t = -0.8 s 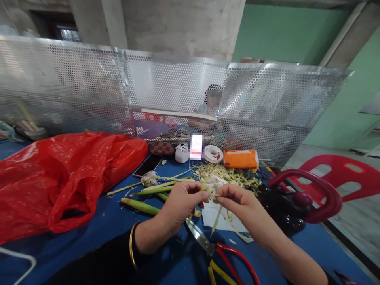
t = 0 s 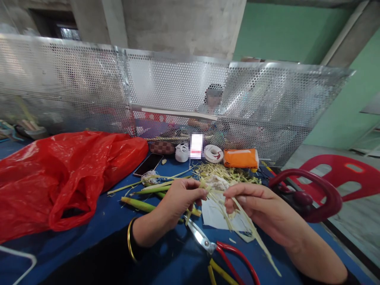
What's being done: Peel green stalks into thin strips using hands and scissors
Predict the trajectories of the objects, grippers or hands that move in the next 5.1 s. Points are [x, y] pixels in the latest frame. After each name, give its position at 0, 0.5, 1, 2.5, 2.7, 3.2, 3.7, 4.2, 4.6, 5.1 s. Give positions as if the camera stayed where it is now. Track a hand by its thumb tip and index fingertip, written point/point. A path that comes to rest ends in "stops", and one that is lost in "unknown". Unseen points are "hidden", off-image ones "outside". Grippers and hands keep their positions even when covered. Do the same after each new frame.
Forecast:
pale green stalk strip: [210, 192] [211, 194] [214, 196] [224, 222] [227, 232] [225, 221] [215, 199] [212, 195] [208, 191] [206, 194]
left hand: [210, 193]/[206, 196] [213, 197]/[208, 201] [213, 198]/[210, 202] [225, 234]/[225, 241] [230, 247]/[227, 251] [232, 234]/[228, 240] [222, 205]/[221, 211] [221, 199]/[216, 206] [215, 195]/[215, 192] [216, 189]/[212, 191]
right hand: [238, 199]/[228, 197] [248, 179]/[242, 181] [226, 196]/[229, 211] [220, 189]/[225, 197] [228, 180]/[230, 187] [242, 178]/[243, 181] [221, 194]/[222, 207] [228, 186]/[224, 188] [216, 210]/[204, 208] [218, 235]/[205, 231]

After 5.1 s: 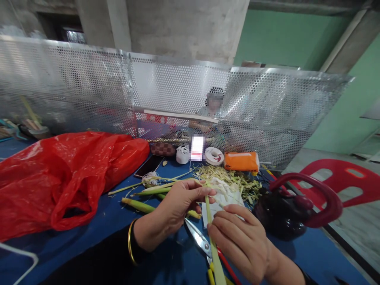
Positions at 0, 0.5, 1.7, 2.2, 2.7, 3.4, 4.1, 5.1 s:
pale green stalk strip: [207, 196] [209, 189] [212, 191] [215, 203] [216, 203] [220, 208] [217, 216] [222, 218]
left hand: [217, 191]/[212, 193] [216, 194]/[212, 193] [213, 193]/[209, 189] [218, 194]/[217, 209] [223, 202]/[218, 213] [227, 214]/[224, 223] [226, 216]/[226, 226] [228, 209]/[230, 234]
right hand: [219, 237]/[206, 233] [227, 199]/[223, 192] [226, 197]/[229, 207] [217, 193]/[217, 203] [218, 199]/[218, 199] [221, 193]/[224, 199] [216, 204]/[206, 202] [220, 196]/[221, 204]

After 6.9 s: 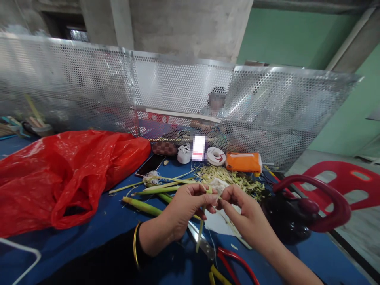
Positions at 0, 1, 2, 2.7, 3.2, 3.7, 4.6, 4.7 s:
pale green stalk strip: [210, 192] [208, 188] [215, 197] [215, 206] [223, 231] [208, 203] [211, 203] [215, 202]
left hand: [220, 198]/[215, 196] [210, 182]/[212, 190] [221, 204]/[221, 202] [222, 205]/[222, 215] [230, 229]/[232, 241] [214, 200]/[214, 205] [215, 202]/[217, 207] [217, 199]/[220, 207]
right hand: [222, 198]/[224, 206] [226, 196]/[222, 195] [228, 191]/[223, 194] [220, 192]/[215, 204] [214, 206]/[215, 206] [217, 220]/[209, 222] [218, 213]/[212, 215] [224, 199]/[222, 203]

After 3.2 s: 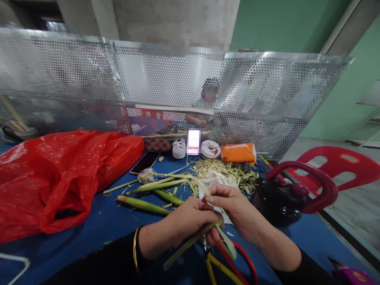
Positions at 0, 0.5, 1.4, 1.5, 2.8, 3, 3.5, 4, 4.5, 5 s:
pale green stalk strip: [216, 222] [201, 196] [204, 196] [207, 194] [208, 189] [202, 187] [207, 192] [212, 196] [211, 192] [210, 193]
left hand: [223, 219]/[225, 230] [207, 193]/[207, 198] [207, 194]/[210, 199] [209, 191]/[212, 199] [210, 187]/[207, 191] [207, 183]/[206, 187] [211, 201]/[213, 203] [215, 209]/[212, 201] [221, 205]/[213, 203] [211, 188]/[207, 191]
right hand: [206, 199]/[209, 199] [210, 211]/[201, 214] [211, 205]/[204, 208] [217, 191]/[215, 195] [210, 188]/[214, 195] [209, 199]/[201, 192] [215, 193]/[211, 195] [215, 195]/[222, 204] [214, 190]/[222, 201] [225, 197]/[221, 190]

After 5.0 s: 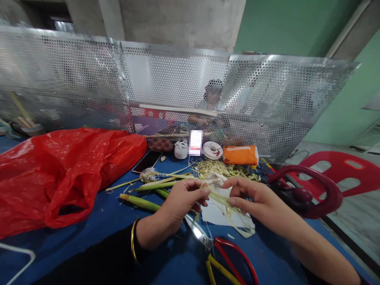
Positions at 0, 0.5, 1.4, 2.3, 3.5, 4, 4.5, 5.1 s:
pale green stalk strip: [213, 194] [213, 196] [212, 193] [210, 193] [212, 196] [212, 198] [214, 197] [217, 205]
left hand: [214, 190]/[209, 192] [216, 192]/[212, 193] [214, 195]/[209, 190] [213, 196]/[208, 187] [214, 200]/[217, 186] [212, 203]/[215, 180] [211, 202]/[210, 197] [215, 211]/[210, 199]
right hand: [228, 199]/[223, 192] [225, 205]/[220, 199] [226, 196]/[232, 211] [221, 198]/[227, 210] [215, 193]/[223, 205] [215, 194]/[214, 192] [216, 194]/[212, 192] [216, 191]/[219, 198]

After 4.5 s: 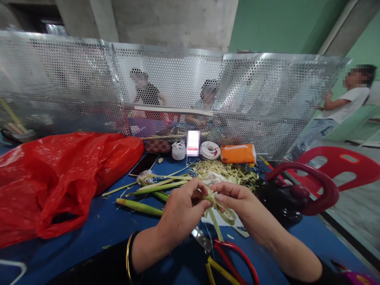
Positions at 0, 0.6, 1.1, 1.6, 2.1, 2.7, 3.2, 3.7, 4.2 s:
pale green stalk strip: [211, 199] [215, 206] [220, 219] [220, 221] [218, 221] [209, 202] [207, 199] [194, 201] [196, 194]
left hand: [208, 204]/[207, 198] [213, 213]/[208, 201] [217, 232]/[222, 237] [228, 235]/[219, 241] [226, 219]/[225, 232] [215, 200]/[215, 207] [211, 193]/[209, 201] [207, 187]/[203, 193] [201, 181]/[201, 188]
right hand: [213, 196]/[210, 194] [213, 193]/[216, 199] [217, 185]/[223, 194] [227, 175]/[229, 179] [224, 175]/[225, 179] [219, 190]/[221, 197] [233, 185]/[227, 182] [200, 224]/[186, 212] [198, 213]/[198, 202]

